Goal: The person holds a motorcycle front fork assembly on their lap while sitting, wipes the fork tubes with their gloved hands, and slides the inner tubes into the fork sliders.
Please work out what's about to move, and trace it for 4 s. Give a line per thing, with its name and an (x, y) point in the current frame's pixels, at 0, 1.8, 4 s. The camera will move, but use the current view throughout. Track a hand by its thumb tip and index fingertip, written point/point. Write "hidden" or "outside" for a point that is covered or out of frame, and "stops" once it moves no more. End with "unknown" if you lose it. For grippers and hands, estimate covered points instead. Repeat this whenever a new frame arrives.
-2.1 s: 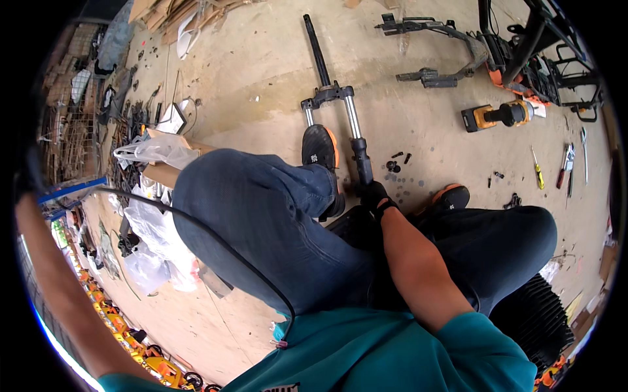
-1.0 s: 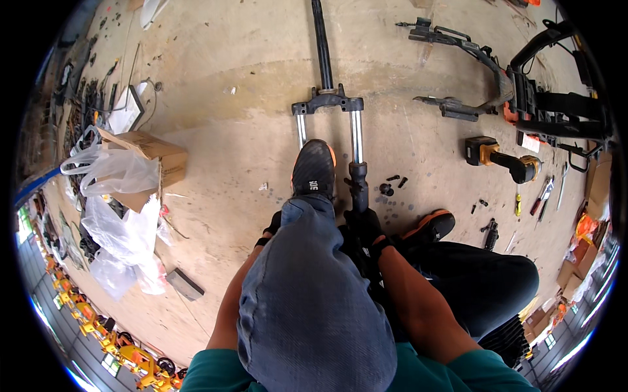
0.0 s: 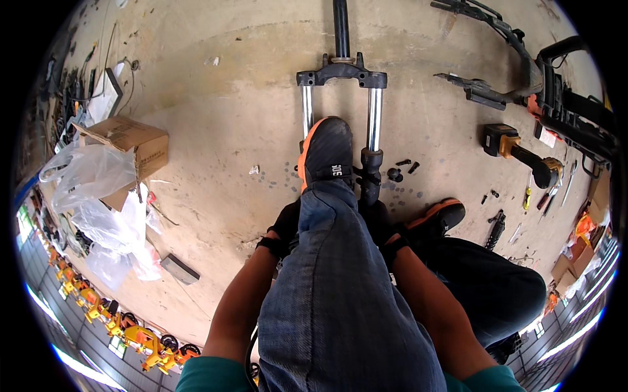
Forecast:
left hand: (310, 212)/(311, 204) (46, 184)/(61, 183) (350, 130)/(342, 127)
right hand: (354, 206)/(356, 209) (372, 169)/(381, 171) (352, 185)/(360, 184)

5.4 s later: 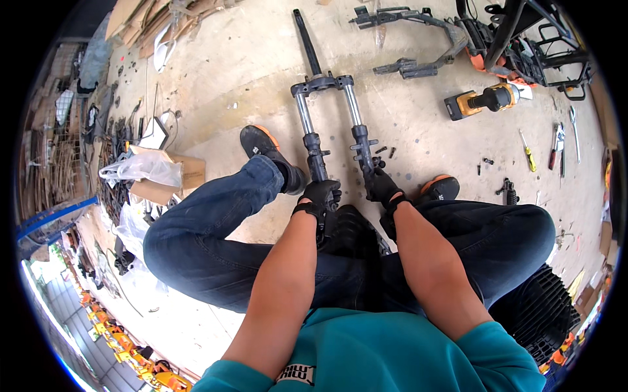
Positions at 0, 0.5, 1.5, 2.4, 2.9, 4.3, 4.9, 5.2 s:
black and chrome motorcycle front fork: (322, 83) (316, 76) (272, 22) stops
left hand: (338, 182)/(336, 186) (344, 170)/(347, 176) (231, 94)/(281, 95) (225, 92)/(279, 90) (226, 94)/(278, 88) (235, 101)/(289, 100) stops
right hand: (365, 173)/(362, 174) (375, 168)/(380, 162) (406, 92)/(390, 57) (414, 80)/(393, 52) (419, 75)/(394, 51) (427, 72)/(393, 60) (429, 74)/(395, 60) (423, 84)/(397, 63)

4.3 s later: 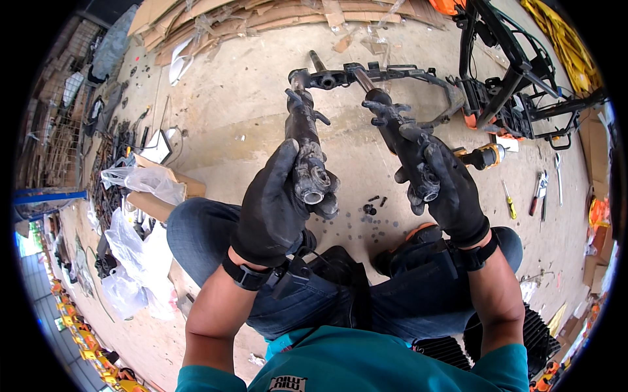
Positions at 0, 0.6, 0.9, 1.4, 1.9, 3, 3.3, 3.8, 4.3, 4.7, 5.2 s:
black and chrome motorcycle front fork: (328, 79) (328, 79) (327, 79) (325, 71) (327, 69) (328, 86) (331, 99) (325, 120) (315, 122) (317, 122) (320, 119)
left hand: (279, 146)/(324, 155) (283, 146)/(325, 154) (282, 147)/(325, 154) (239, 117)/(287, 98) (243, 119)/(290, 105) (355, 199)/(364, 209) (398, 204)/(401, 208) (386, 211)/(381, 215) (368, 217)/(360, 221) (354, 238)/(346, 237) (316, 189)/(302, 191)
right hand: (439, 152)/(412, 134) (440, 153)/(414, 134) (433, 159)/(414, 136) (451, 115)/(408, 95) (449, 120)/(410, 98) (425, 167)/(419, 142) (373, 202)/(366, 193) (316, 236)/(330, 227) (311, 228)/(322, 217) (308, 222)/(315, 219) (350, 197)/(361, 193)

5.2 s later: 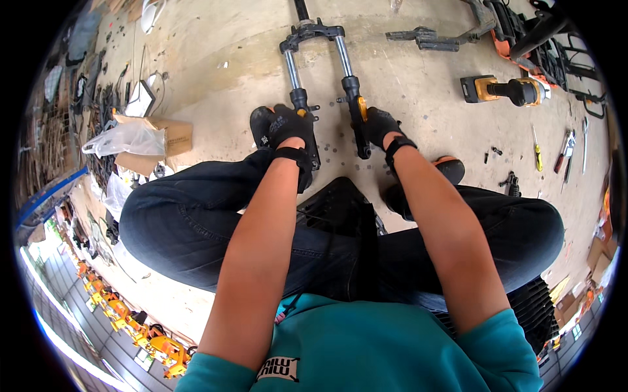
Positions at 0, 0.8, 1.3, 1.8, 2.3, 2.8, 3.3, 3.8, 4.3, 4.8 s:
left hand: (313, 114)/(297, 117) (305, 127)/(297, 128) (311, 130)/(302, 129) (316, 131)/(305, 130) (320, 138)/(308, 135) (322, 144)/(310, 140) (319, 155)/(309, 149) (322, 149)/(321, 148) (327, 152)/(318, 152) (325, 154)/(314, 156)
right hand: (355, 122)/(369, 117) (342, 130)/(353, 128) (347, 134)/(359, 128) (353, 131)/(363, 126) stops

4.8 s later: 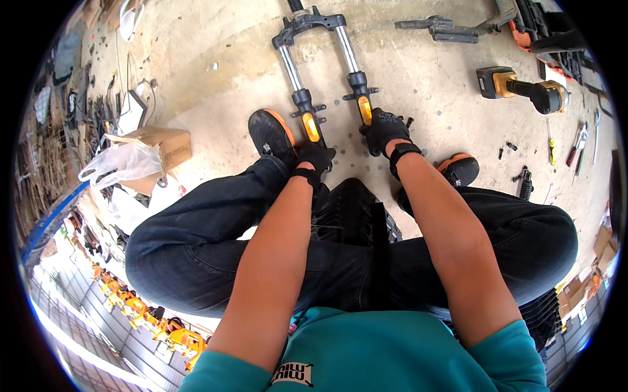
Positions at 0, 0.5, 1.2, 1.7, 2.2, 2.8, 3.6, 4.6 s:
left hand: (333, 152)/(321, 153) (336, 149)/(323, 151) (329, 141)/(327, 145) (331, 139)/(334, 141) (347, 143)/(323, 144) (344, 146)/(339, 145) (336, 149)/(332, 148) (338, 145)/(328, 144)
right hand: (363, 130)/(375, 123) (364, 130)/(377, 123) (362, 133)/(377, 123) (371, 125)/(372, 129) (361, 130)/(374, 129) (375, 129)/(386, 125) (371, 135)/(384, 136) (373, 134)/(383, 132)

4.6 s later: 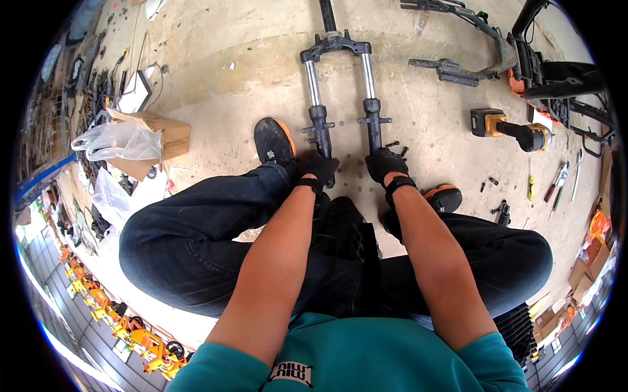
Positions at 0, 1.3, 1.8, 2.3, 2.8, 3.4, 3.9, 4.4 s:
left hand: (334, 164)/(324, 162) (330, 176)/(320, 169) (335, 173)/(326, 167) (338, 167)/(334, 163) (329, 176)/(322, 171) (333, 174)/(323, 168) (332, 173)/(322, 169) (327, 189)/(327, 181)
right hand: (369, 157)/(377, 158) (366, 159)/(378, 158) (370, 160)/(378, 160) (375, 173)/(386, 171) (368, 166)/(378, 166) (366, 164)/(381, 160) stops

